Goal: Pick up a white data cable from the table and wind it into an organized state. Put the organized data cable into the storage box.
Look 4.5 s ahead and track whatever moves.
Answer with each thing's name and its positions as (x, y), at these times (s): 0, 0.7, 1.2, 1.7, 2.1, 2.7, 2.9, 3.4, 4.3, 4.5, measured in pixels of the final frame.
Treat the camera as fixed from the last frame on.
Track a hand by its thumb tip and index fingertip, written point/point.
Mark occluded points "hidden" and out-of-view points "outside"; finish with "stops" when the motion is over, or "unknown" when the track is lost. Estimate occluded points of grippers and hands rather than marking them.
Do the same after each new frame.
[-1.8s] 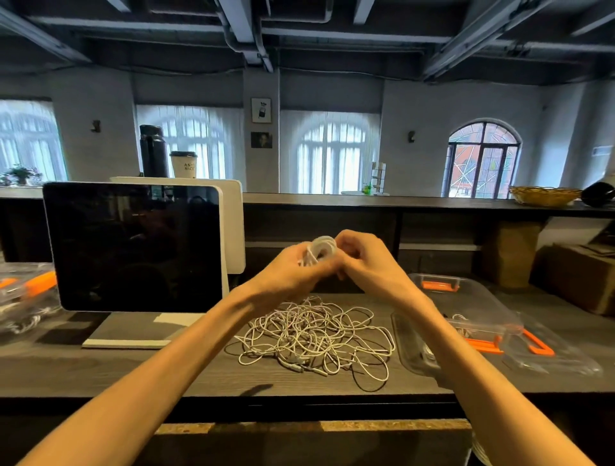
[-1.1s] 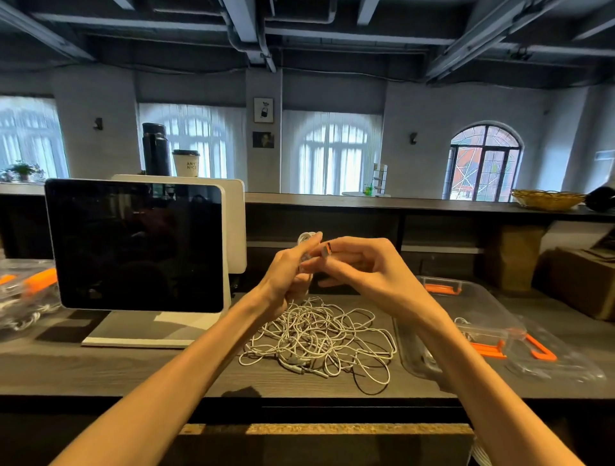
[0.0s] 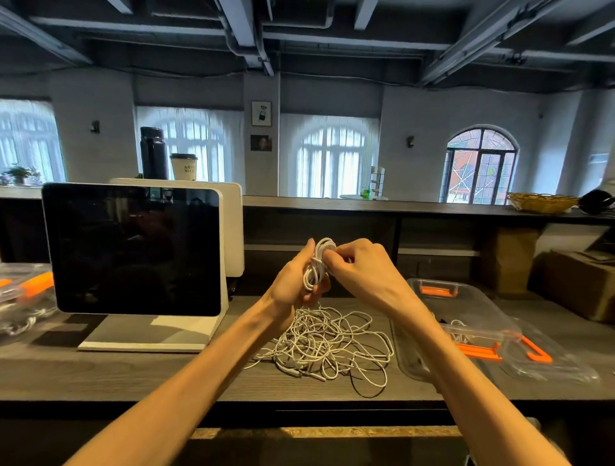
white data cable: (318, 263) (325, 262) (324, 253) (325, 254) (397, 262) (452, 306) (454, 312) (460, 329) stops
left hand: (315, 239)/(335, 269) (328, 244)/(341, 275) (329, 252)/(336, 270) (323, 237)/(335, 264) (395, 238)/(423, 251) (445, 281)/(446, 281) (435, 282)/(439, 282) (412, 281)/(418, 281) (319, 346)/(319, 327) (319, 342)/(314, 324)
right hand: (327, 248)/(323, 272) (328, 251)/(328, 235) (345, 253)/(337, 258) (347, 261)/(349, 259) (395, 257)/(391, 254) (455, 317)/(462, 313) (460, 322)/(463, 323) (412, 283)/(426, 287) (347, 345)/(347, 345) (348, 346)/(358, 336)

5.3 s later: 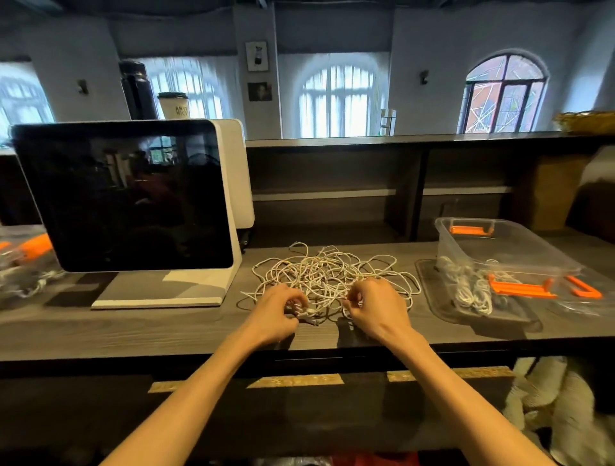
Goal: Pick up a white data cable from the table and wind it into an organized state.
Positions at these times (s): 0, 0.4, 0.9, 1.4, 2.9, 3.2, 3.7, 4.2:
white data cable: (317, 306) (314, 292) (334, 232) (330, 217) (318, 249) (312, 251) (310, 264) (322, 263)
left hand: (294, 319)/(307, 308) (310, 293)/(315, 284) (298, 241)/(302, 257) (294, 222)/(295, 243) (319, 217)/(344, 220) (305, 211)/(323, 224) (320, 207)/(335, 257) (358, 260)/(366, 252)
right hand: (342, 297)/(348, 299) (318, 304)/(320, 287) (366, 237)/(363, 236) (369, 197)/(367, 222) (326, 248)/(321, 254) (325, 252)/(317, 266) (310, 267)/(308, 266) (324, 247)/(325, 253)

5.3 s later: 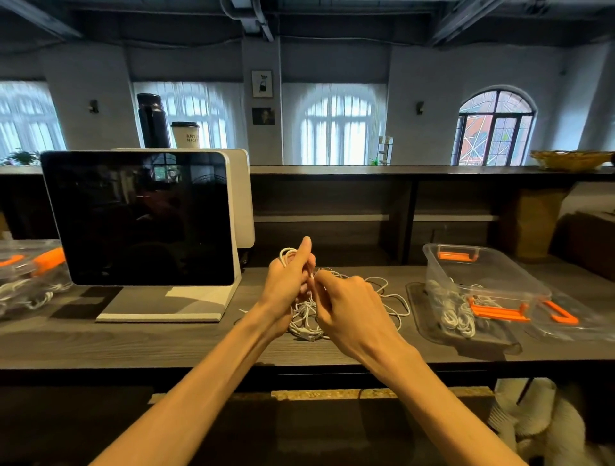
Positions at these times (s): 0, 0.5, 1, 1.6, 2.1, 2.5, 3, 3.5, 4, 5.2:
white data cable: (291, 261) (289, 270) (288, 271) (316, 291) (311, 297) (308, 267) (279, 245) (293, 264) (298, 298) (269, 246)
left hand: (310, 240)/(316, 269) (310, 250)/(320, 265) (308, 248)/(321, 266) (321, 253)/(318, 322) (341, 310)/(332, 332) (329, 248)/(340, 282) (276, 219)/(297, 245) (308, 225)/(311, 261) (328, 273)/(334, 306) (281, 220)/(293, 239)
right hand: (308, 286)/(311, 295) (298, 314)/(300, 320) (305, 307)/(311, 303) (301, 308)/(308, 270) (317, 293)/(309, 292) (330, 257)/(333, 275) (334, 278)/(326, 289) (293, 307)/(291, 302) (302, 276)/(304, 271) (307, 283)/(310, 310)

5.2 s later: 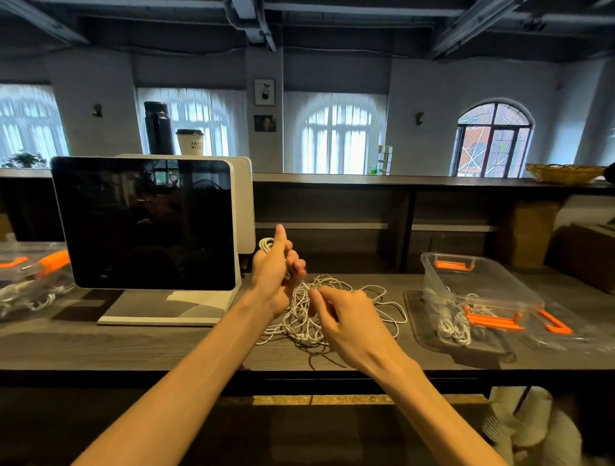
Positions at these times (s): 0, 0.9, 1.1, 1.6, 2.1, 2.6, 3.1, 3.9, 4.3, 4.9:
white data cable: (272, 252) (301, 307) (298, 266) (308, 268) (244, 231) (303, 273) (314, 282) (301, 266) (306, 273) (299, 255)
left hand: (284, 227)/(294, 246) (334, 290)/(319, 316) (315, 254)/(297, 290) (323, 242)/(339, 268) (252, 210)/(266, 227) (314, 222)/(326, 273) (339, 261)/(347, 277) (324, 254)/(311, 283) (341, 300)/(325, 296) (320, 242)/(326, 264)
right hand: (308, 288)/(309, 315) (308, 278)/(314, 276) (325, 263)/(321, 278) (318, 276)/(312, 289) (328, 278)/(332, 300) (309, 258)/(304, 265) (326, 247)/(325, 247) (339, 241)/(336, 252) (319, 248)/(309, 250) (315, 268)/(317, 268)

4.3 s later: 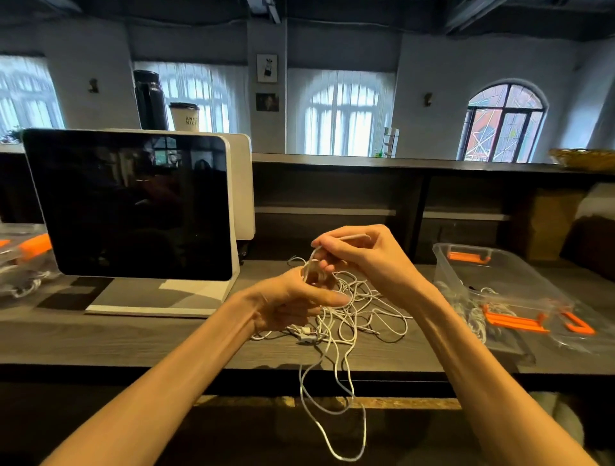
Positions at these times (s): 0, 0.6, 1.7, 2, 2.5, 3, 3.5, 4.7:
white data cable: (311, 269) (303, 247) (341, 285) (353, 278) (346, 243) (343, 252) (337, 244) (340, 261)
left hand: (351, 302)/(332, 295) (327, 234)/(334, 258) (346, 330)/(359, 275) (350, 298)/(364, 234) (349, 236)/(365, 242) (349, 236)/(356, 263) (346, 226)/(357, 250) (346, 233)/(366, 256)
right hand: (327, 240)/(316, 243) (321, 263)/(324, 263) (338, 256)/(338, 271) (350, 250)/(343, 271) (361, 253)/(353, 255) (368, 251)/(351, 255) (361, 253)/(341, 239) (350, 247)/(363, 225)

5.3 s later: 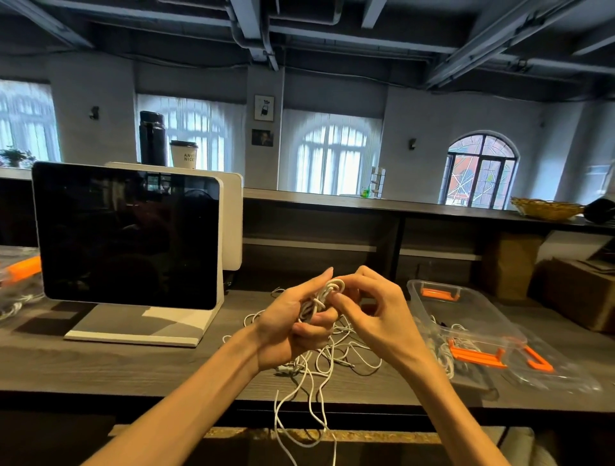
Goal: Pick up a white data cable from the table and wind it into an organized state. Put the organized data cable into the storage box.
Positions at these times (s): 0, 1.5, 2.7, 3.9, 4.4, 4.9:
white data cable: (322, 297) (441, 271) (439, 314) hidden hidden hidden
white data cable: hidden hidden hidden (299, 370) (292, 389) (281, 364)
left hand: (331, 272)/(343, 301) (427, 254)/(433, 261) (392, 280)/(399, 278) (285, 332)/(287, 327) (286, 332)/(289, 332) (256, 320)/(266, 324)
right hand: (329, 294)/(328, 289) (446, 257)/(445, 259) (399, 278)/(403, 283) (332, 326)/(339, 326) (314, 343)/(314, 337) (313, 322)/(301, 328)

